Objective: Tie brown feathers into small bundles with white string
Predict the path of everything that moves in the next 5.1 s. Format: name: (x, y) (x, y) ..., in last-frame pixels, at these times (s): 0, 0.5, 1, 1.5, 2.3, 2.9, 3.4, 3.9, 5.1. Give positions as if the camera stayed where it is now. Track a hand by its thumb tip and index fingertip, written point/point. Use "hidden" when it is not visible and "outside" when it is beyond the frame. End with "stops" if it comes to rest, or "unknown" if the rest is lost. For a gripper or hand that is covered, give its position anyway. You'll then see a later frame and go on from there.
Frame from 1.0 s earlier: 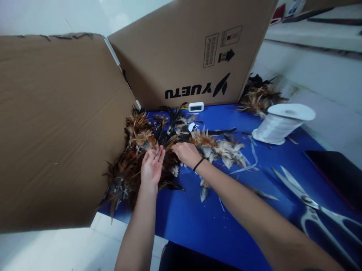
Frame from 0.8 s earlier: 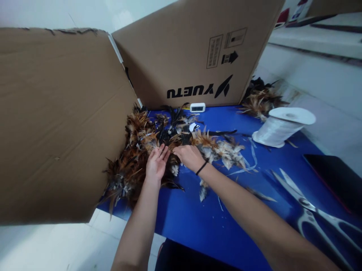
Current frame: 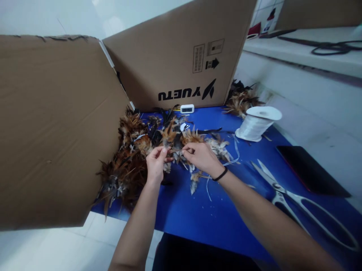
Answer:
strung bunch of brown and white feathers: (187, 141) (192, 144) (194, 143) (198, 141) (199, 143) (199, 143) (200, 143) (200, 143) (192, 144)
left hand: (167, 149)/(166, 149) (180, 151)/(180, 152) (185, 148)/(184, 152) (197, 152)/(196, 155) (199, 157)/(198, 160) (198, 157)/(197, 161) (199, 158)/(198, 161) (196, 155)/(193, 159) (174, 147)/(173, 151)
right hand: (185, 152)/(183, 154) (196, 155)/(193, 159) (203, 149)/(201, 154) (198, 155)/(197, 158) (206, 155)/(202, 157) (205, 157)/(202, 158) (204, 157)/(201, 159) (203, 159)/(201, 159) (202, 171)/(198, 173)

